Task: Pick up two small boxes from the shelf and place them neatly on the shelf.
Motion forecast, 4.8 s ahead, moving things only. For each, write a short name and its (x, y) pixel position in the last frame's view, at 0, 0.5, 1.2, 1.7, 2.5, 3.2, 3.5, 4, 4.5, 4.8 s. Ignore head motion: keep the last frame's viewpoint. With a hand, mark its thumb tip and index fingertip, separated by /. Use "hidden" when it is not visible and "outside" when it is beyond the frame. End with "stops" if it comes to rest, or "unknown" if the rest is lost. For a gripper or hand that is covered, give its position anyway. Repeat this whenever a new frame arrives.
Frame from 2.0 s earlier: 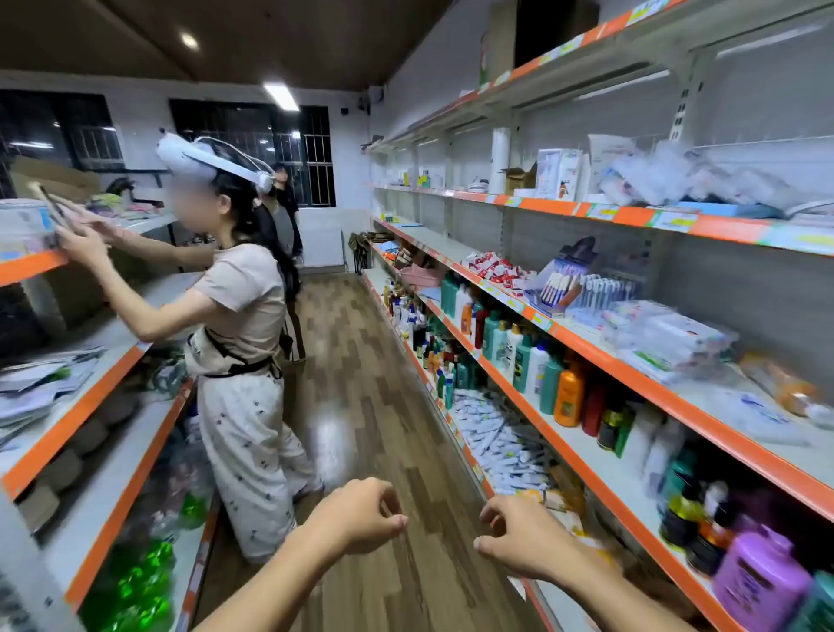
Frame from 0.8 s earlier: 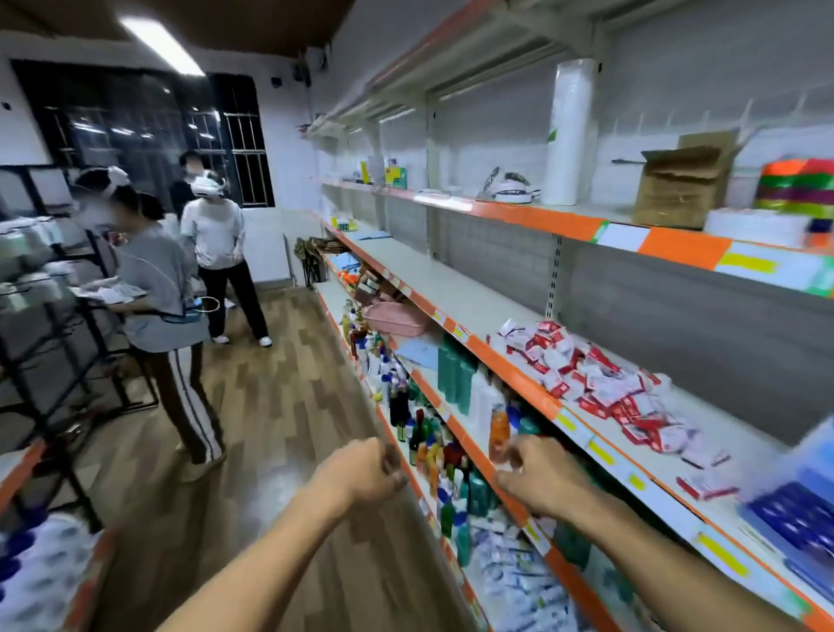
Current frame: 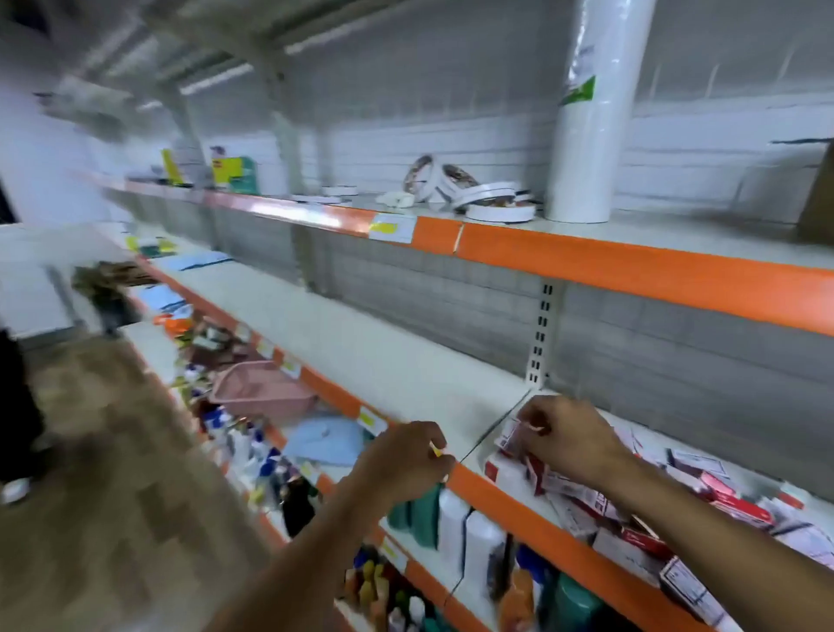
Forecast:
small red and white box: hidden (502, 425) (515, 423) (497, 421) (342, 374) (188, 343) (169, 326) (204, 294) (241, 304) (241, 309)
small red and white box: hidden hidden (555, 466) (558, 463) (395, 380) (253, 344) (234, 328) (250, 304) (259, 297) (256, 298)
left hand: (454, 457)/(445, 448) (485, 438)/(487, 420) (523, 432)/(523, 416) (497, 435)/(510, 415) (341, 385)/(348, 365) (193, 352)/(192, 335) (175, 333)/(175, 323) (207, 300)/(216, 291) (238, 311)/(251, 296) (237, 316)/(253, 307)
right hand: (522, 433)/(517, 424) (542, 444)/(554, 439) (537, 476)/(573, 433) (541, 471)/(567, 436) (384, 398)/(399, 382) (240, 357)/(254, 347) (221, 339)/(236, 331) (238, 312)/(252, 305) (251, 303)/(262, 298) (247, 307)/(253, 298)

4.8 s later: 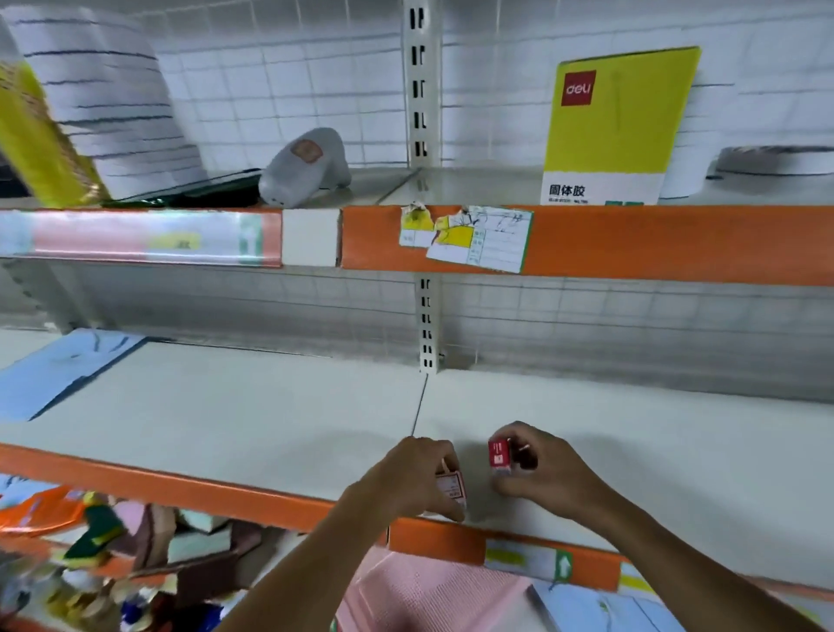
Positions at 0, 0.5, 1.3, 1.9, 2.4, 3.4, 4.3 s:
small red and white box: (451, 489) (443, 490) (441, 490) (440, 492) (440, 491) (435, 499) (435, 488)
small red and white box: (502, 453) (506, 476) (502, 472) (506, 495) (504, 503) stops
left hand: (464, 513)/(456, 465) (446, 517)/(451, 474) (450, 513)/(450, 468) (444, 513)/(444, 473) (439, 510)/(443, 471) (436, 522)/(441, 476) (429, 513)/(421, 472)
right hand: (496, 485)/(493, 456) (514, 511)/(513, 467) (498, 500)/(491, 448) (501, 523)/(493, 465) (488, 470)/(514, 482) (506, 488)/(497, 482) (508, 486)/(502, 484)

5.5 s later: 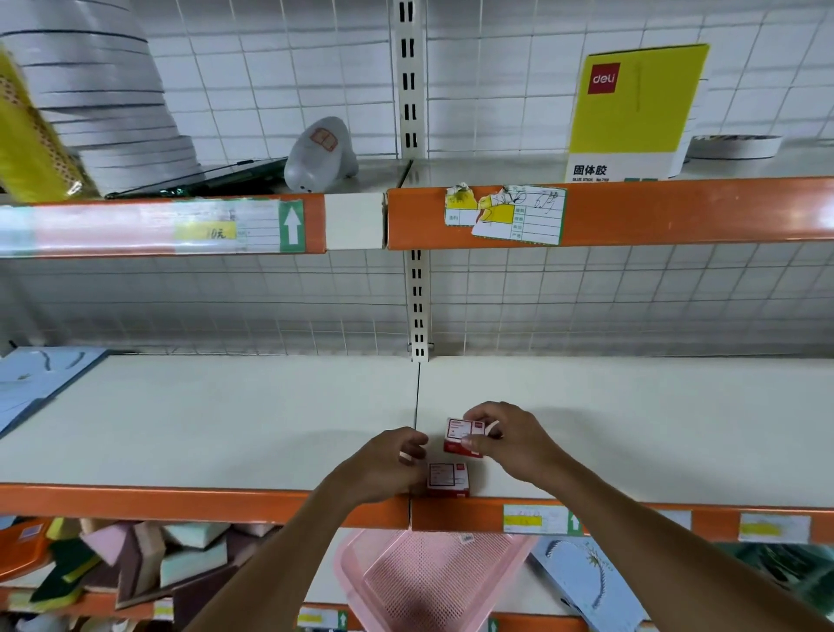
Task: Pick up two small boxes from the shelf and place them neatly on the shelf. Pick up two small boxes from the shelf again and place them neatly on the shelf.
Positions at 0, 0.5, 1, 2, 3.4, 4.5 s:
small red and white box: (464, 437) (446, 448) stops
left hand: (425, 466)/(427, 436) (429, 464)/(426, 442) (431, 439)/(419, 420) outside outside outside
right hand: (465, 439)/(464, 420) (452, 449)/(445, 431) (476, 443)/(468, 422) outside outside outside

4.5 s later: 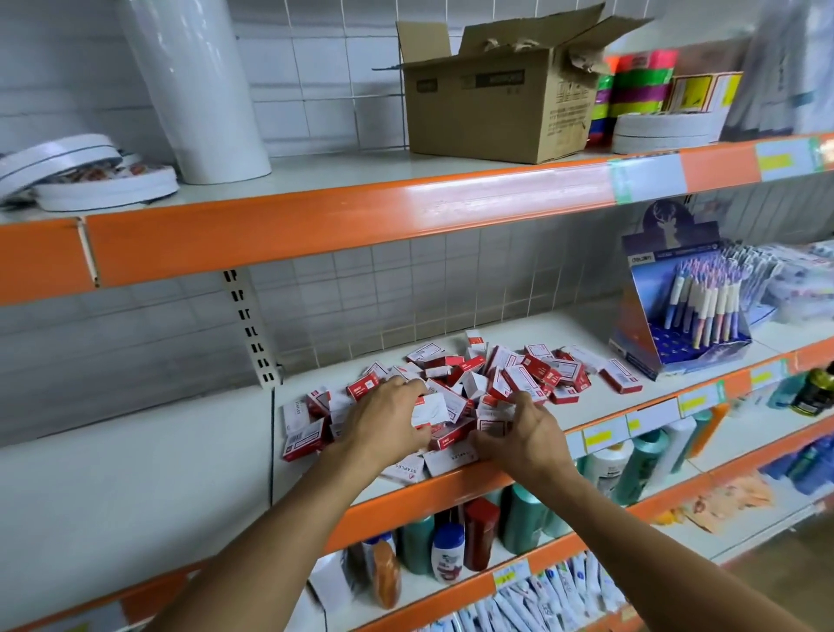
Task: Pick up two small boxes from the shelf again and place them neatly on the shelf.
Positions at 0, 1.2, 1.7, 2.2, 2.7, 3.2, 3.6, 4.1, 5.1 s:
small white box with red corner: (430, 410) (230, 481) outside outside outside outside outside outside outside
small red and white box: (494, 420) (297, 453) (49, 542) outside outside outside outside outside outside
left hand: (431, 424)/(427, 384) (242, 501)/(237, 470) outside outside outside outside outside outside outside
right hand: (472, 431)/(508, 399) (279, 483)/(287, 416) (7, 577)/(23, 542) outside outside outside outside outside outside

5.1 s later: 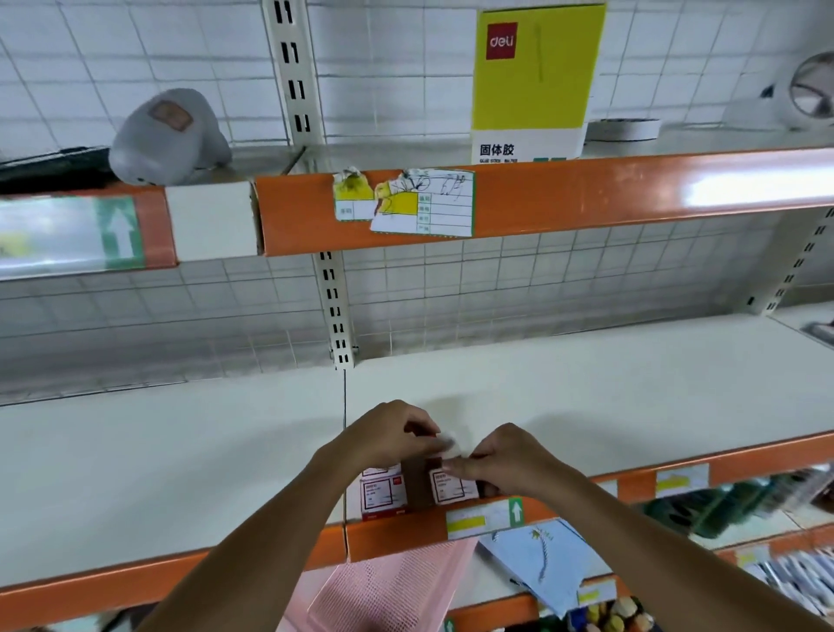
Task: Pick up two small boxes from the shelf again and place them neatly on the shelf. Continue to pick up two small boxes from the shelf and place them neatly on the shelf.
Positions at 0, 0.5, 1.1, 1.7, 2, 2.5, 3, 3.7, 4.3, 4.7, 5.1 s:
small white box with red corner: (442, 444) (435, 456) (425, 456) stops
small red and white box: (452, 486) (439, 485) (430, 486) stops
left hand: (450, 442)/(441, 435) (421, 436)/(435, 437) (409, 431)/(422, 438) (389, 430)/(411, 436) (407, 414)/(426, 421) (637, 426)/(648, 433) outside outside outside outside outside
right hand: (444, 465)/(473, 483) (442, 473)/(447, 460) (447, 465)/(441, 461) (454, 467)/(443, 464) (469, 469)/(455, 454) (683, 479)/(659, 469) outside outside outside outside outside

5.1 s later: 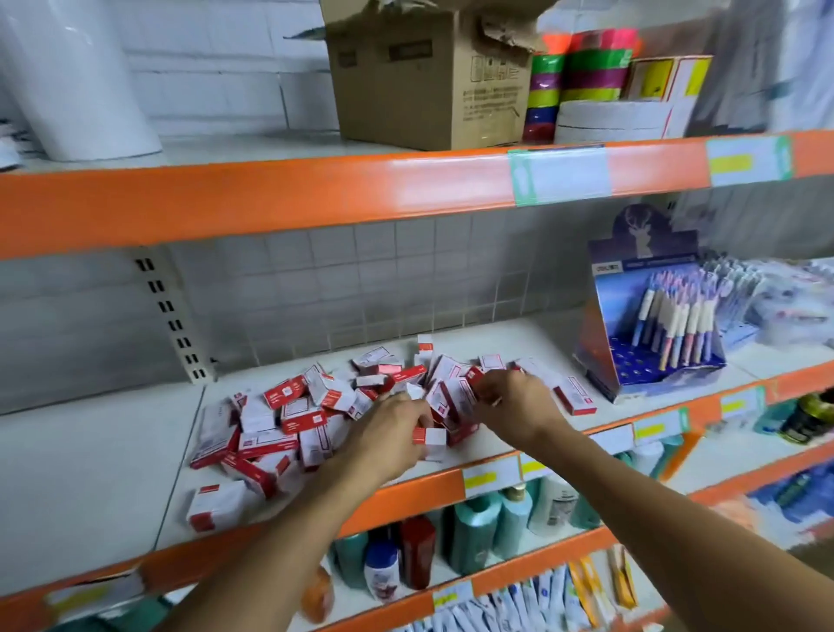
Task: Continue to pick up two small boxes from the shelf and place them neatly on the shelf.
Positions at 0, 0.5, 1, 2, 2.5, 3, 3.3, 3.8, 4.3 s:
small white box with red corner: (430, 440) (383, 425) (233, 446) (63, 544) outside outside outside outside outside
small red and white box: hidden hidden (284, 389) (139, 446) outside outside outside outside outside
left hand: (434, 446)/(431, 419) (387, 431)/(382, 406) (242, 452)/(233, 431) (66, 539)/(57, 536) outside outside outside outside outside
right hand: (477, 404)/(479, 405) (411, 386)/(401, 374) (259, 387)/(280, 351) (123, 502)/(113, 441) outside outside outside outside outside

